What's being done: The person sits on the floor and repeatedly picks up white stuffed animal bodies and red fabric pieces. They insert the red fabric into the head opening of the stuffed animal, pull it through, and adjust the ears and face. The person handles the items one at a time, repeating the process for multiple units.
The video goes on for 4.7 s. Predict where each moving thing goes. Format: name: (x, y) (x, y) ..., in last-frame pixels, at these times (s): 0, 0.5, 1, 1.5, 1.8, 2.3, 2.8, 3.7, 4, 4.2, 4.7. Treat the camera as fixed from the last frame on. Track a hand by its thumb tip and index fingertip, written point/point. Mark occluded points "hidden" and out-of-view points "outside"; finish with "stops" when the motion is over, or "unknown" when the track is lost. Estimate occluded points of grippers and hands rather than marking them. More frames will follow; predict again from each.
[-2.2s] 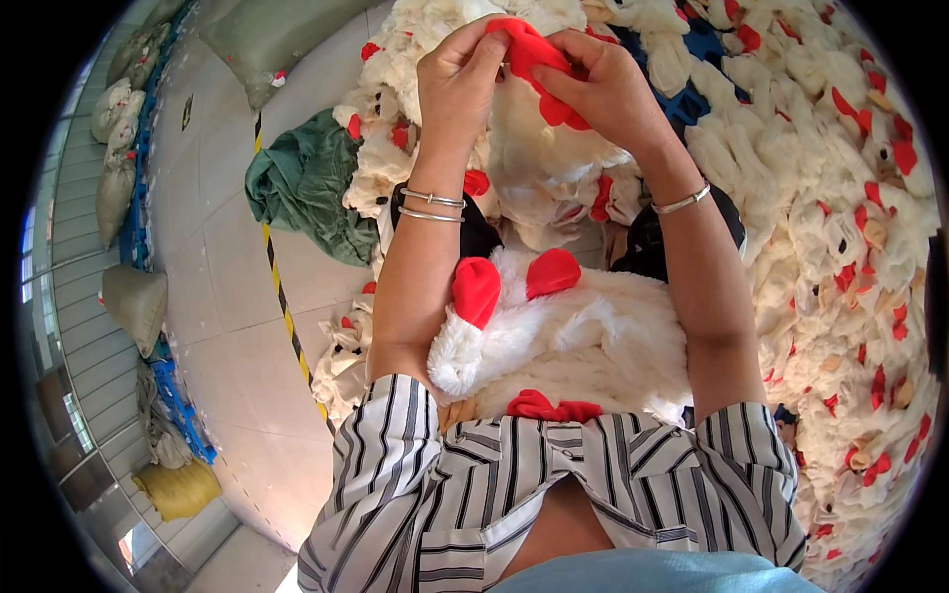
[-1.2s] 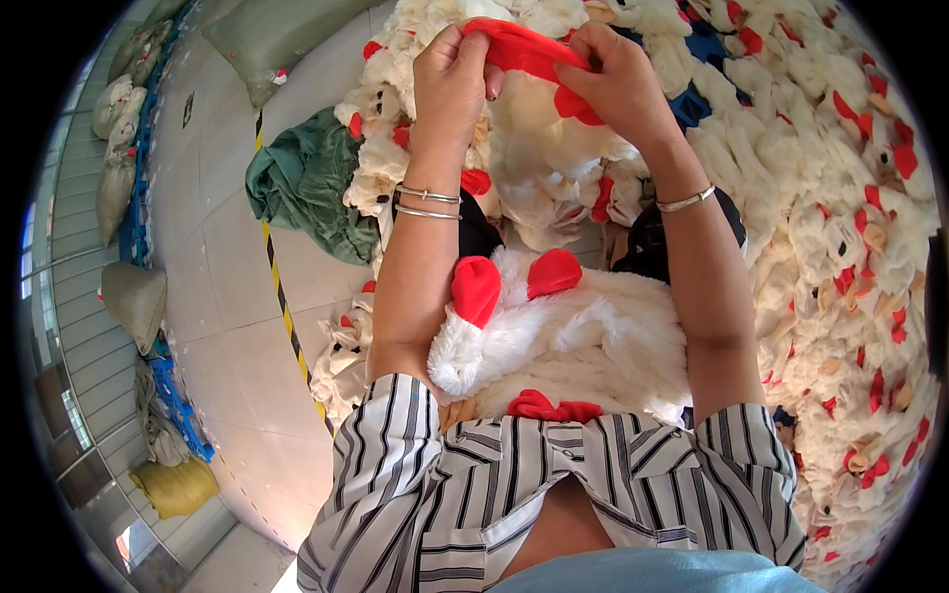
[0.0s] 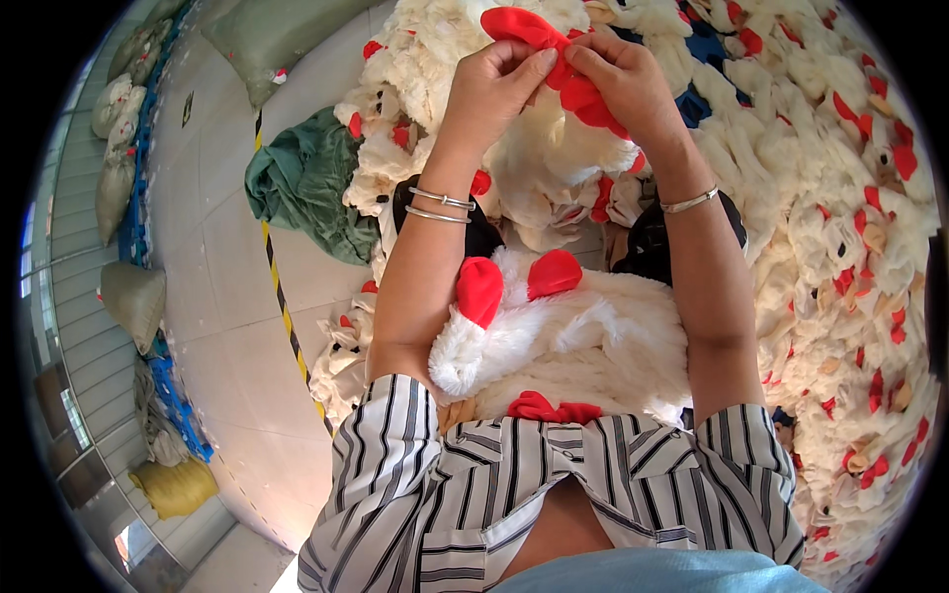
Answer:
white plush lamb skin with red feet: (552, 136) (548, 137) (551, 131) (516, 103) (502, 97) hidden hidden hidden hidden hidden hidden
white plush lamb skin with red feet: (586, 329) (586, 329) (586, 329) (586, 329) (586, 329) (586, 329) (586, 329) (527, 355) (543, 323) (502, 325) (639, 97)
left hand: (547, 53)/(544, 66) (541, 58)/(546, 63) (500, 36)/(489, 30) (309, 55)/(339, 33) (393, 30)/(435, 10) (375, 32)/(428, 13) (423, 21)/(468, 18) (493, 29)/(526, 42) (514, 36)/(546, 51) (541, 56)/(562, 72) (522, 35)/(563, 43)
right hand: (573, 50)/(564, 52) (564, 51)/(552, 54) (569, 62)/(561, 56) (751, 26)/(738, 19) (527, 119)/(535, 90) unknown

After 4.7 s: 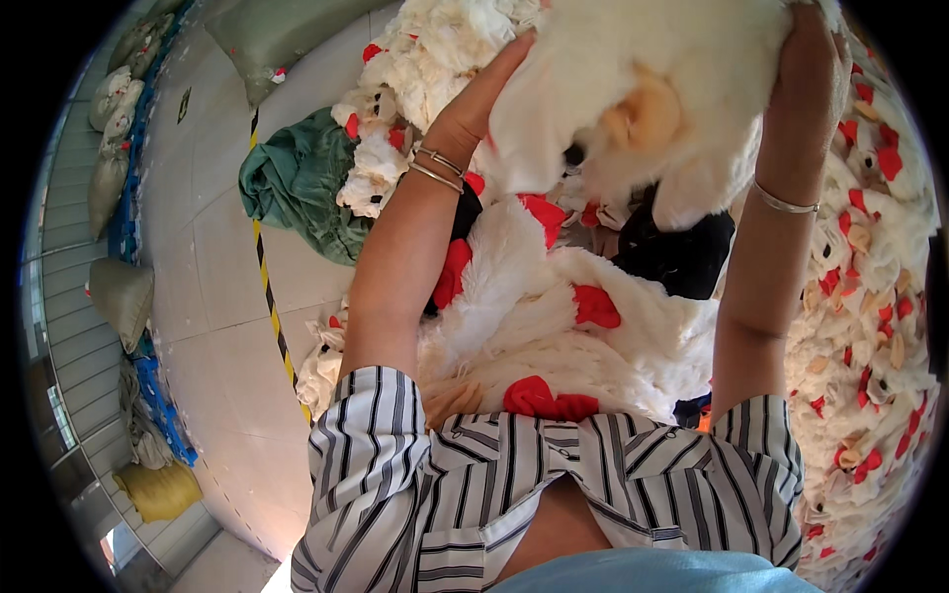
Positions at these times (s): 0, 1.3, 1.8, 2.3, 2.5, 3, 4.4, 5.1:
white plush lamb skin with red feet: (638, 96) (536, 72) (588, 133) (563, 124) (567, 100) (515, 122) (551, 93) (554, 147)
left hand: (529, 36)/(566, 46) (421, 29)/(444, 19) (521, 55)/(521, 38) (570, 70)/(571, 66) (487, 29)/(523, 20) (420, 46)/(498, 25) (369, 38)/(373, 34) (582, 114)/(570, 102)
right hand: outside (684, 14)/(671, 16) (647, 29)/(631, 41) (657, 53)/(627, 66) (674, 27)/(649, 26) (579, 95)/(535, 54) (708, 17)/(696, 30) (666, 10)/(656, 19)

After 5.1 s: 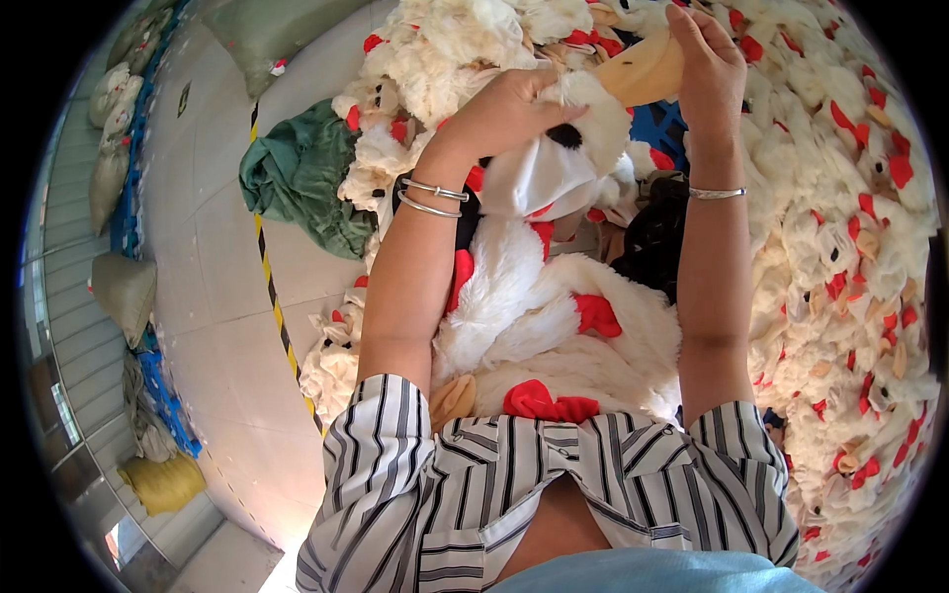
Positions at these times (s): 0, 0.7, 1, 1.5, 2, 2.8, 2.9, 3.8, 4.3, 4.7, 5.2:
white plush lamb skin with red feet: (556, 148) (551, 134) (529, 127) (517, 111) (511, 112) (540, 96) (560, 113) (619, 79) (550, 97) (514, 90) (523, 52)
left hand: (585, 114)/(573, 100) (546, 67)/(544, 84) (511, 39)/(522, 58) (458, 32)/(481, 33) (451, 27)/(478, 31) (501, 40)/(503, 64) (552, 99)/(538, 95) (590, 116)/(576, 103) (530, 58)/(536, 65) (409, 35)/(418, 31) (362, 42)/(357, 14)
right hand: (675, 6)/(664, 14) (598, 42)/(598, 44) (527, 100)/(548, 100) (602, 51)/(607, 72) (554, 79)/(544, 91) (673, 21)/(653, 39) (675, 21)/(657, 34) (672, 31)/(660, 22) (560, 64)/(568, 79) (643, 50)/(640, 29) (707, 30)/(687, 3)

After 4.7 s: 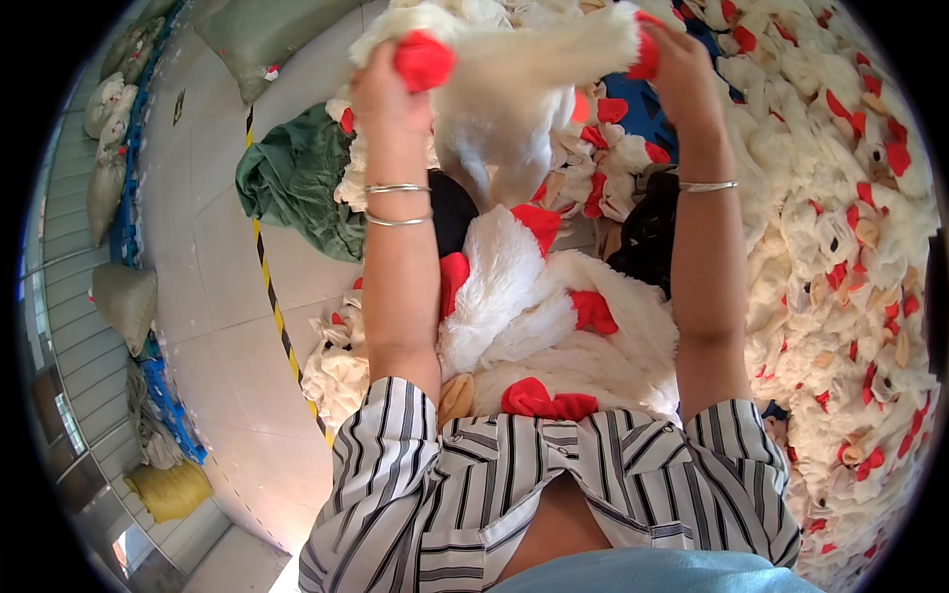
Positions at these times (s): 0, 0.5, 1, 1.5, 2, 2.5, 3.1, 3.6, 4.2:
white plush lamb skin with red feet: (504, 89) (511, 51) (525, 94) (531, 102) (472, 442) hidden hidden hidden hidden
white plush lamb skin with red feet: (546, 307) (546, 307) (546, 307) (546, 307) (546, 307) (546, 307) (539, 311) (608, 268) (586, 287)
left hand: (398, 38)/(407, 33) (351, 47)/(346, 19) (418, 47)/(417, 46) (255, 44)/(272, 24) unknown
right hand: (632, 44)/(629, 23) (696, 22)/outside (657, 29)/(653, 35) (839, 101)/(823, 70) (545, 436)/(506, 384) unknown

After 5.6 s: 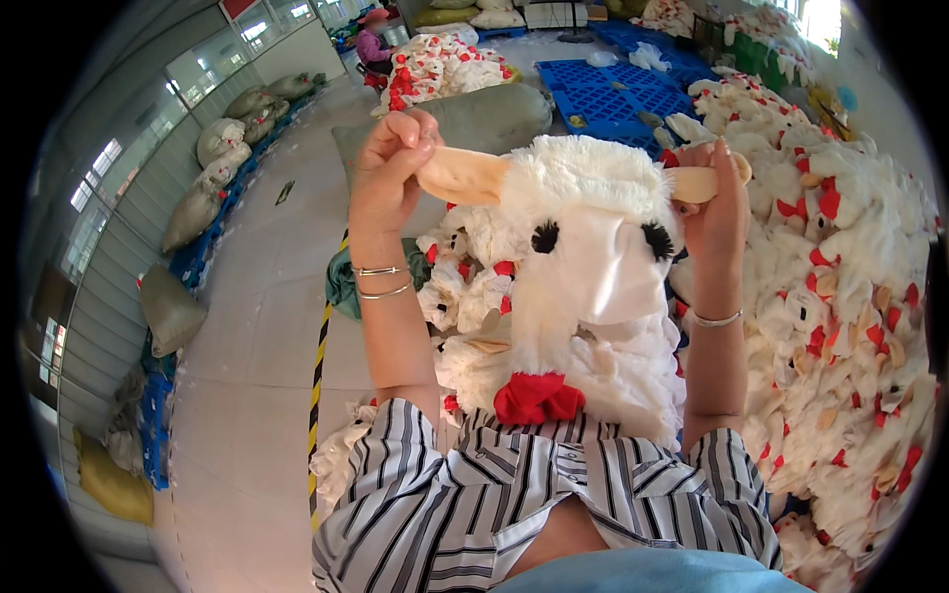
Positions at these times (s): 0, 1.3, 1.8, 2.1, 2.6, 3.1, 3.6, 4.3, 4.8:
white plush lamb skin with red feet: (586, 252) (536, 210) (531, 270) (525, 277) (539, 280) (530, 276) (525, 273) (515, 263) (512, 263)
left hand: (430, 146)/(414, 142) (412, 231)/(415, 203) (427, 246)/(432, 237) (482, 254)/(476, 239) (541, 256)/(539, 259) (528, 248)/(528, 263) (520, 248)/(521, 252) (516, 222)/(530, 222) (500, 222)/(514, 219)
right hand: (720, 144)/(704, 162) (681, 177)/(687, 192) (620, 221)/(621, 223) (579, 235)/(584, 236) (618, 197)/(626, 195) (534, 271)/(536, 265) (549, 269)/(559, 259) (576, 238)/(578, 265) (563, 265)/(560, 264)

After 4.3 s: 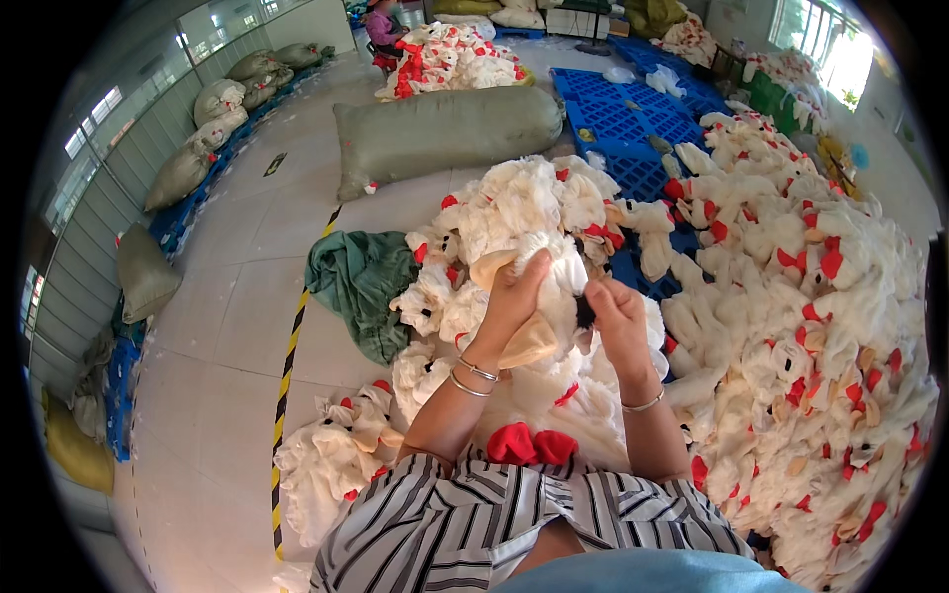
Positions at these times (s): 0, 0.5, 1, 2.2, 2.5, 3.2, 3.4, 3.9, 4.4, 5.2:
white plush lamb skin with red feet: (549, 311) (542, 304) (542, 305) (567, 320) (555, 330) (574, 337) (575, 328) (602, 332) (605, 329) (555, 296)
left hand: (540, 250)/(551, 250) (522, 247)/(536, 244) (529, 252)/(543, 250) (567, 276)/(563, 264) (553, 328)/(542, 293) (528, 389)/(533, 363) (499, 333)/(502, 322) (374, 261)/(381, 254) (615, 416)/(638, 381) (474, 235)/(501, 213)
right hand: (601, 279)/(598, 307) (578, 300)/(574, 297) (579, 332)/(569, 299) (595, 306)/(597, 290) (574, 387)/(586, 331) (663, 347)/(660, 336) (649, 360)/(648, 344) (701, 348)/(701, 339) (692, 300)/(684, 295) (591, 341)/(596, 308)

